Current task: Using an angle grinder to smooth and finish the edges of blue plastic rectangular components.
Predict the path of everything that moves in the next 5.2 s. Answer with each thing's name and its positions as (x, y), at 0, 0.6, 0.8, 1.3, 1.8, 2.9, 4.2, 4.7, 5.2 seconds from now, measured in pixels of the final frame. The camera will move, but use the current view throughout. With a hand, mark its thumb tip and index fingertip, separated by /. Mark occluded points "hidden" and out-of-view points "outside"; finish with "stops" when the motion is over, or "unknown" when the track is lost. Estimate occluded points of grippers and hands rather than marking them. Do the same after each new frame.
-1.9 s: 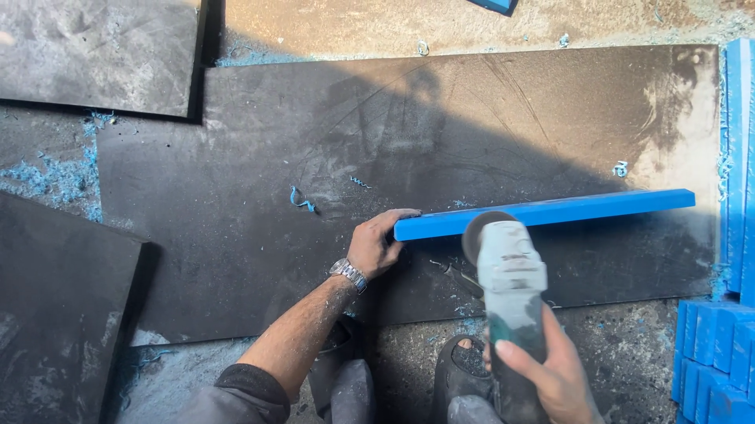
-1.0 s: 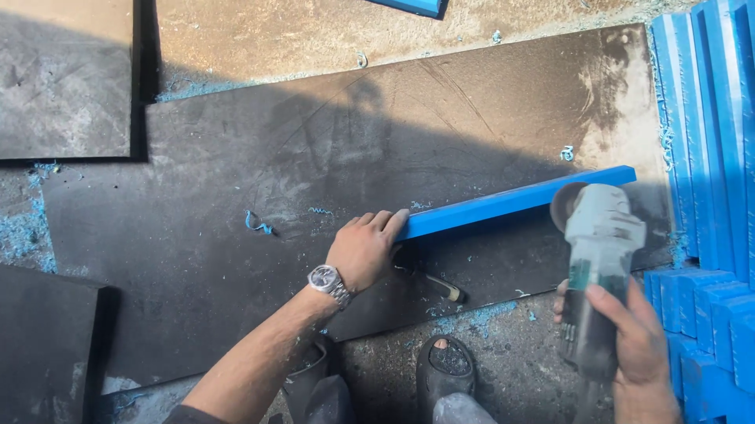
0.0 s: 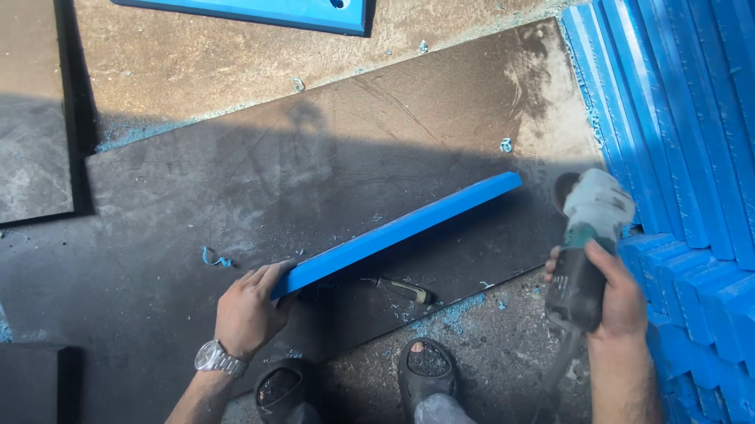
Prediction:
left hand: (289, 294)/(293, 261) (182, 282)/(112, 257) (231, 284)/(197, 245) (413, 288)/(404, 253) (401, 268)/(408, 235) (406, 264)/(421, 229) (433, 286)/(437, 241) (428, 286)/(440, 253) (431, 296)/(444, 261)
right hand: (588, 249)/(566, 243) (530, 316)/(517, 280) (511, 334)/(504, 290) (543, 383)/(540, 309) (505, 403)/(525, 322) (461, 406)/(479, 329) (462, 416)/(482, 330) unknown

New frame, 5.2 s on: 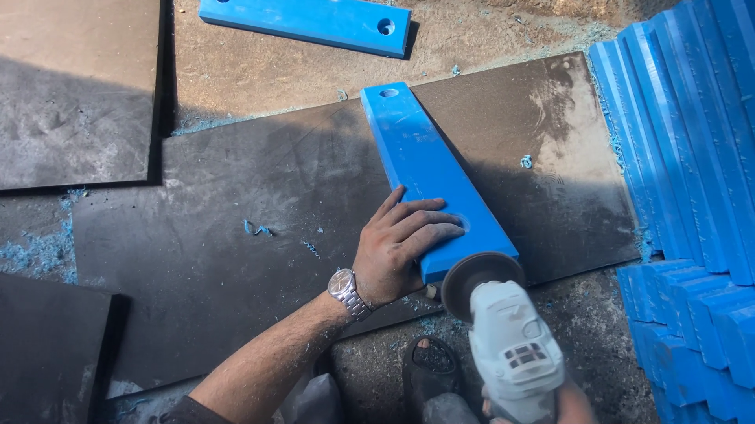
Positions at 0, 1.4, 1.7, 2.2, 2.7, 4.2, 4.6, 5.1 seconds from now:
left hand: (447, 269)/(459, 230) (430, 256)/(445, 244) (386, 223)/(393, 208) (348, 242)/(347, 221) (302, 249)/(303, 230) (346, 259)/(344, 234) stops
right hand: (502, 411)/(510, 356) (568, 357)/(570, 317) (551, 349)/(545, 322) (532, 296)/(540, 279) (517, 284)/(528, 269) (446, 306)/(464, 272) (415, 306)/(428, 274) (374, 317)/(392, 273)

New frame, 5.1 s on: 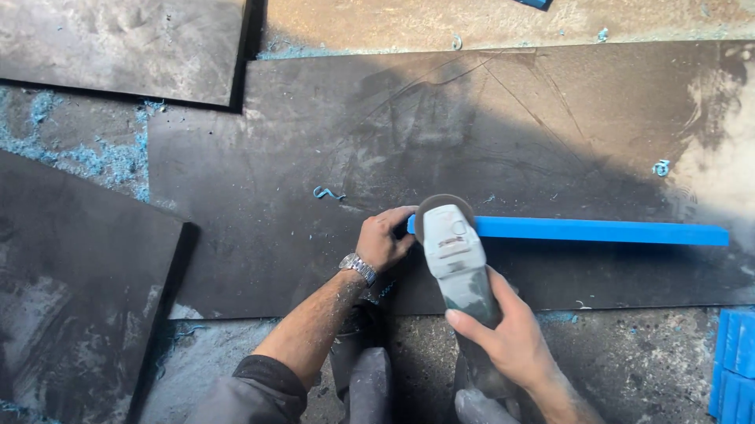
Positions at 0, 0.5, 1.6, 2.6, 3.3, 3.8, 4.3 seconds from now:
left hand: (415, 234)/(419, 208) (416, 233)/(422, 208) (426, 239)/(440, 209) (402, 182)/(371, 147) (493, 214)/(523, 177) (478, 200)/(492, 152) (473, 198)/(498, 153)
right hand: (457, 315)/(477, 265) (512, 329)/(519, 290) (575, 318)/(571, 282) (673, 331)/(652, 315) (596, 365)/(623, 299) (561, 330)/(591, 276) (534, 331)/(572, 264)

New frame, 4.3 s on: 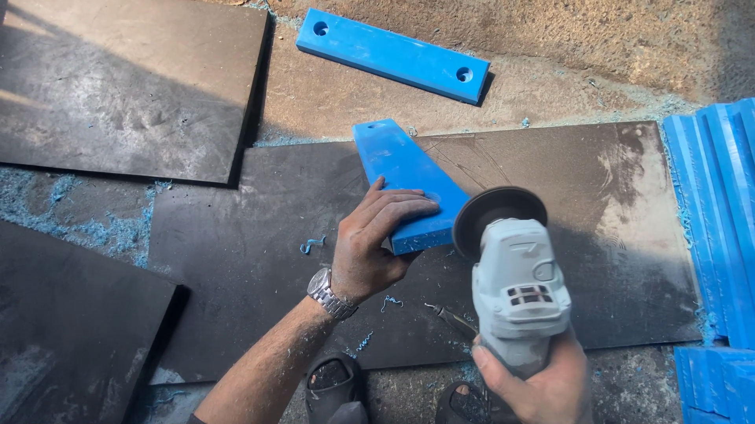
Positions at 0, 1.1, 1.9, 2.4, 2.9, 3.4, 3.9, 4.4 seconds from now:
left hand: (423, 242)/(431, 206) (436, 234)/(444, 196) (421, 243)/(432, 211) (445, 273)/(457, 232) (437, 293)/(467, 266) (456, 297)/(470, 293) (428, 260)/(448, 247) (428, 259)/(446, 247)
right hand: (483, 355)/(513, 302) (464, 365)/(487, 310) (531, 354)/(541, 306) (470, 407)/(489, 346) (582, 391)/(578, 356) (573, 399)/(568, 375) outside/(503, 392) outside/(492, 376)

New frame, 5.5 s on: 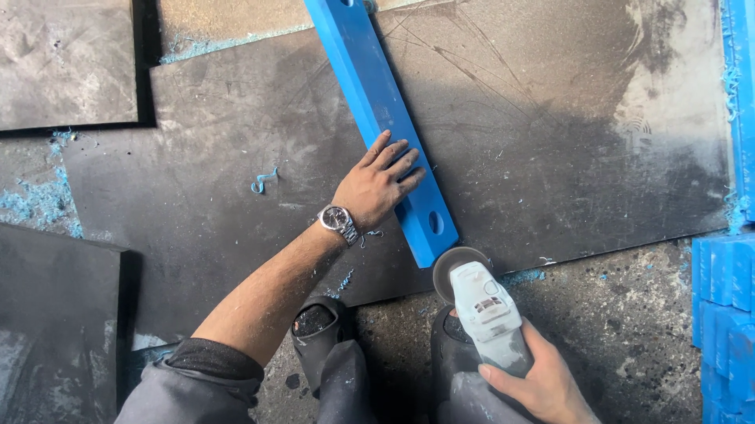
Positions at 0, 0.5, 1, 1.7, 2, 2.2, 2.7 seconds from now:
left hand: (403, 190)/(423, 171) (347, 193)/(334, 156) (421, 163)/(331, 130) (416, 173)/(345, 121) (413, 173)/(349, 117) (413, 170)/(348, 116) (411, 167)/(348, 112)
right hand: (484, 369)/(494, 313) (502, 358)/(517, 314) (509, 343)/(519, 307) (498, 357)/(503, 303) (473, 347)/(469, 301) (459, 329)/(458, 287) (484, 378)/(490, 317)

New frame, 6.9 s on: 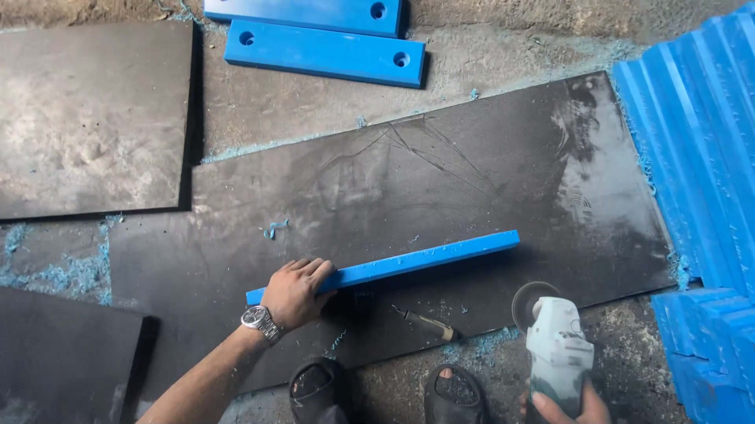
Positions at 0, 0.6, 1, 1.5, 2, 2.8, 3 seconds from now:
left hand: (331, 294)/(328, 272) (346, 289)/(339, 266) (358, 253)/(344, 232) (348, 254)/(340, 263) (354, 232)/(338, 266) (364, 266)/(362, 243) (362, 269)/(363, 247)

